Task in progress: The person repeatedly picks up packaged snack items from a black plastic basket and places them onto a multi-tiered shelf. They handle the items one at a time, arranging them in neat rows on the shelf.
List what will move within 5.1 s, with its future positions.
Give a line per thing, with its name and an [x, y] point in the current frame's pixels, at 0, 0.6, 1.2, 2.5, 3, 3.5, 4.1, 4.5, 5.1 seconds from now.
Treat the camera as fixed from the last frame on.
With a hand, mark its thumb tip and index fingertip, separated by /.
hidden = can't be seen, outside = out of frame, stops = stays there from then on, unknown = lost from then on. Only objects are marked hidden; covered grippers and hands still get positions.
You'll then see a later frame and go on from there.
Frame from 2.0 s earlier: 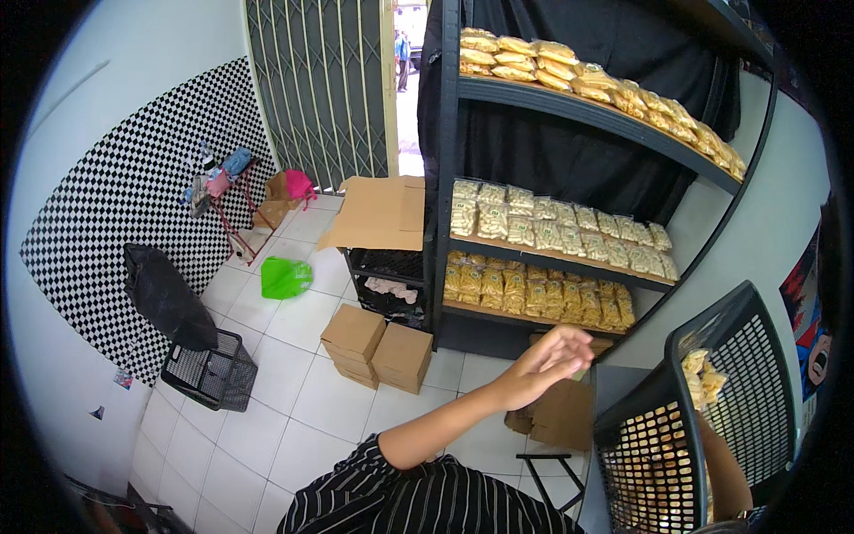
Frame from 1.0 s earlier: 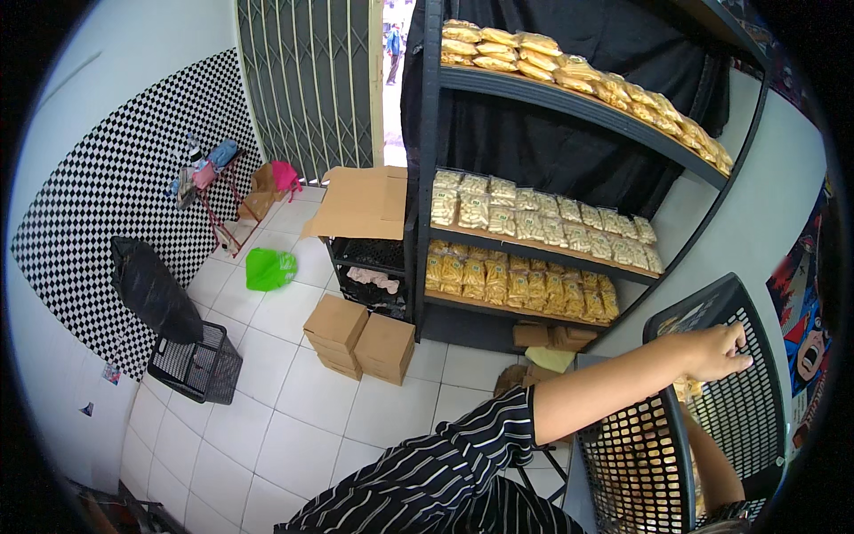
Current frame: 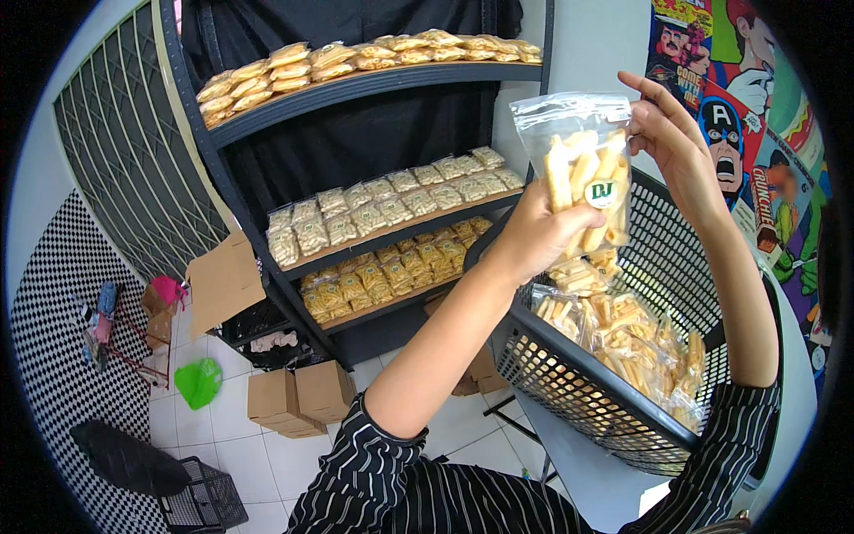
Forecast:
clear bag of yellow snack sticks: [582, 174] [609, 169] [605, 183] [550, 175] [542, 153] [541, 147] [572, 190] [571, 190] [579, 194]
clear bag of yellow snack sticks: hidden hidden hidden [631, 169] [597, 155] [545, 145] [591, 193] stops
left hand: [602, 217]/[602, 160] [606, 208]/[599, 156] [606, 219]/[597, 180] [558, 152]/[575, 148] [604, 188]/[561, 131] [594, 176]/[572, 136] [624, 240]/[612, 182] stops
right hand: [639, 112]/[620, 81] [641, 247]/[646, 207] [627, 331]/[629, 291] [659, 169]/[648, 152] [622, 149]/[610, 131] [590, 216]/[590, 123] [630, 126]/[616, 121] [635, 124]/[629, 103] [642, 136]/[630, 106]

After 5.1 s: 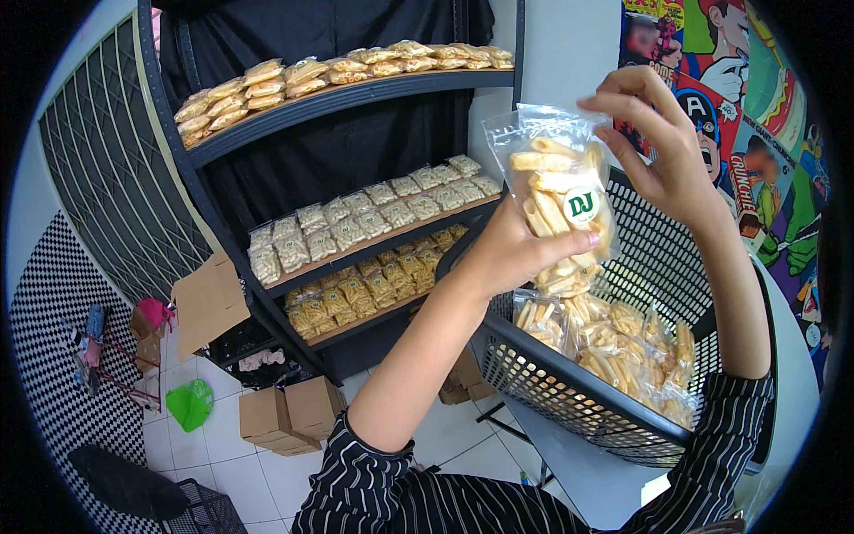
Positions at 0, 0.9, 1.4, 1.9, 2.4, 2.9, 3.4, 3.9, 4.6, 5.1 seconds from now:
clear bag of yellow snack sticks: [550, 198] [525, 164] [503, 162] [476, 161] [472, 170] [474, 152] [476, 182] [475, 191] [482, 207] [497, 203]
clear bag of yellow snack sticks: [560, 198] [534, 165] [511, 161] [479, 157] [475, 165] hidden hidden hidden hidden hidden
clear bag of yellow snack sticks: hidden hidden [560, 262] [595, 117] [555, 90] [485, 129] [470, 149] [468, 165] [479, 178] [493, 173]
clear bag of yellow snack sticks: hidden hidden hidden hidden hidden hidden hidden [534, 326] [537, 320] [552, 263]
left hand: [594, 241]/[583, 187] [568, 206]/[541, 163] [545, 180]/[528, 155] [519, 163]/[497, 147] [511, 169]/[497, 156] [524, 154]/[489, 138] [480, 140]/[479, 132] [461, 151]/[453, 134] [476, 165]/[467, 141] [499, 159]/[487, 137]
right hand: [610, 135]/[596, 106] [583, 249]/[578, 221] [571, 262]/[560, 242] [630, 134]/[614, 95] [584, 128]/[597, 88] [543, 163]/[559, 127] [568, 140]/[556, 126] [543, 319]/[554, 293] [553, 320]/[550, 300] [572, 250]/[561, 244]

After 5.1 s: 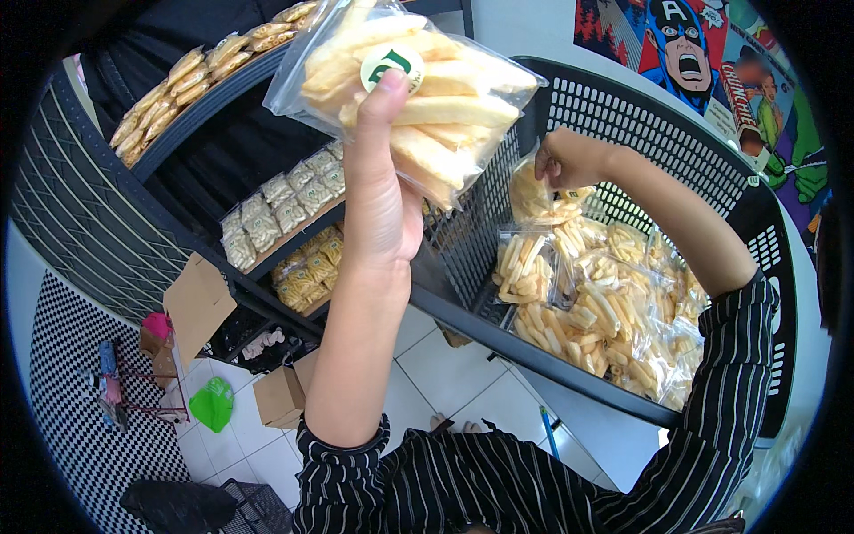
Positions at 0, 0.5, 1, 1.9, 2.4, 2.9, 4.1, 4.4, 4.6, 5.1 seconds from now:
clear bag of yellow snack sticks: [420, 133] [503, 128] [476, 113] [417, 118] [409, 124] [364, 107] [227, 222] [227, 202] [236, 185] [242, 179]
clear bag of yellow snack sticks: hidden hidden hidden hidden hidden hidden [222, 247] [224, 220] [233, 204] [241, 202]
clear bag of yellow snack sticks: [407, 96] hidden hidden hidden hidden hidden [213, 258] [215, 233] [224, 217] [232, 217]
clear bag of yellow snack sticks: [531, 191] [507, 115] [479, 95] [425, 105] [415, 110] [362, 86] [213, 279] [212, 259] [220, 244] [226, 244]
clear bag of yellow snack sticks: hidden hidden hidden hidden [556, 218] [589, 118] outside [250, 17] [234, 33] [230, 40]
left hand: [393, 75]/[400, 56] [530, 140]/[507, 75] [513, 116]/[478, 69] [452, 121]/[408, 77] [435, 132]/[408, 85] [340, 94]/[343, 55] [180, 280]/[185, 245] [181, 258]/[187, 226] [185, 249]/[190, 219] [200, 238]/[206, 208]
right hand: [551, 174]/[538, 168] [533, 4]/[523, 4] [526, 51]/[518, 57] [559, 172]/[561, 165] [570, 234]/[580, 197] [594, 122]/[599, 110] outside [249, 8]/[251, 11] [237, 20]/[237, 27] [224, 32]/[235, 31]

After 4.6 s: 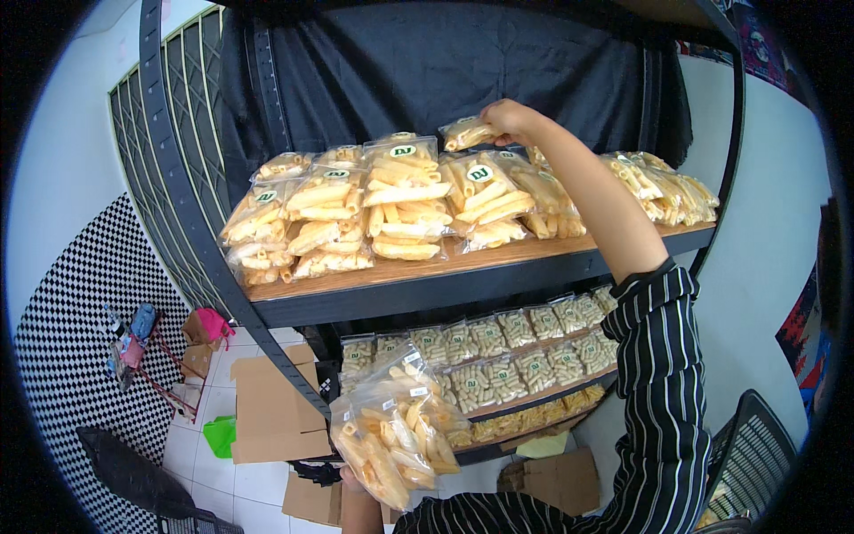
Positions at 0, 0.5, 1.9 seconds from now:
clear bag of yellow snack sticks: [422, 403] [435, 404] [393, 484]
clear bag of yellow snack sticks: [411, 430] [425, 436] [366, 493]
clear bag of yellow snack sticks: [392, 441] [407, 450] [335, 502]
clear bag of yellow snack sticks: [370, 457] [382, 466] [479, 161]
left hand: [321, 453]/[337, 411] [351, 456]/[368, 416] [337, 482]/[358, 453]
right hand: [481, 118]/[475, 126] [463, 129]/[470, 130] [510, 175]/[494, 144]

